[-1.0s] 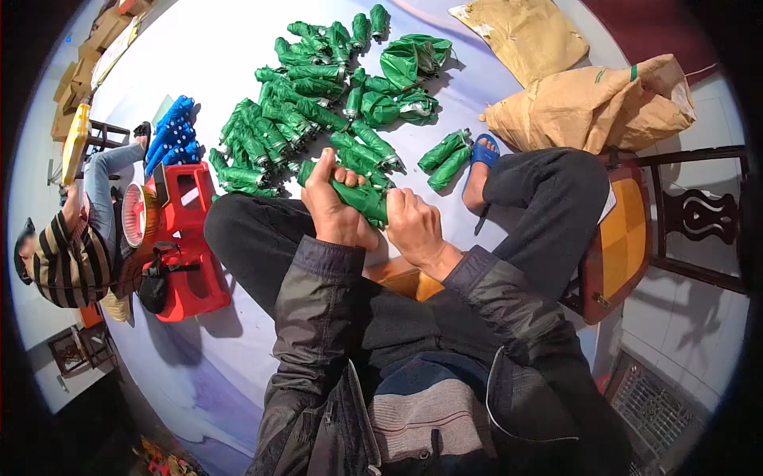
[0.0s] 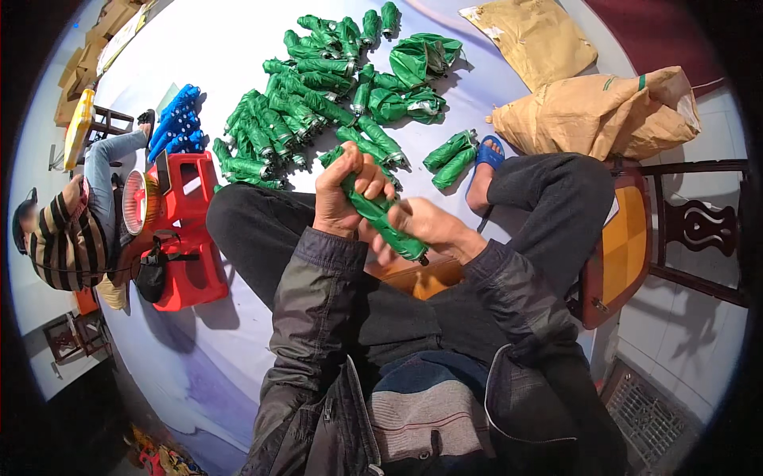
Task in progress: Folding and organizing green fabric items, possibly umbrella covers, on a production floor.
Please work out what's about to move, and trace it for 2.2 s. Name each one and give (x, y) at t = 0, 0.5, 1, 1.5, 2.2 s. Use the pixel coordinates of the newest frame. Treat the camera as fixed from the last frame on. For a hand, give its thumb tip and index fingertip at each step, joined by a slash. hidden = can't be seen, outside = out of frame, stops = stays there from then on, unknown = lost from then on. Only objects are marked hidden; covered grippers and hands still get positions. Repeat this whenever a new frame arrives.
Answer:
green folded umbrella: (377, 214) (375, 188) (386, 167) (385, 169) (382, 175)
left hand: (347, 151)/(350, 168) (334, 133)/(364, 145) (355, 154)/(351, 149) (360, 159)/(361, 162) (343, 158)/(345, 162)
right hand: (393, 218)/(377, 231) (391, 219)/(403, 208) (398, 212)/(407, 203) (411, 204)/(424, 193) (415, 205)/(423, 190)

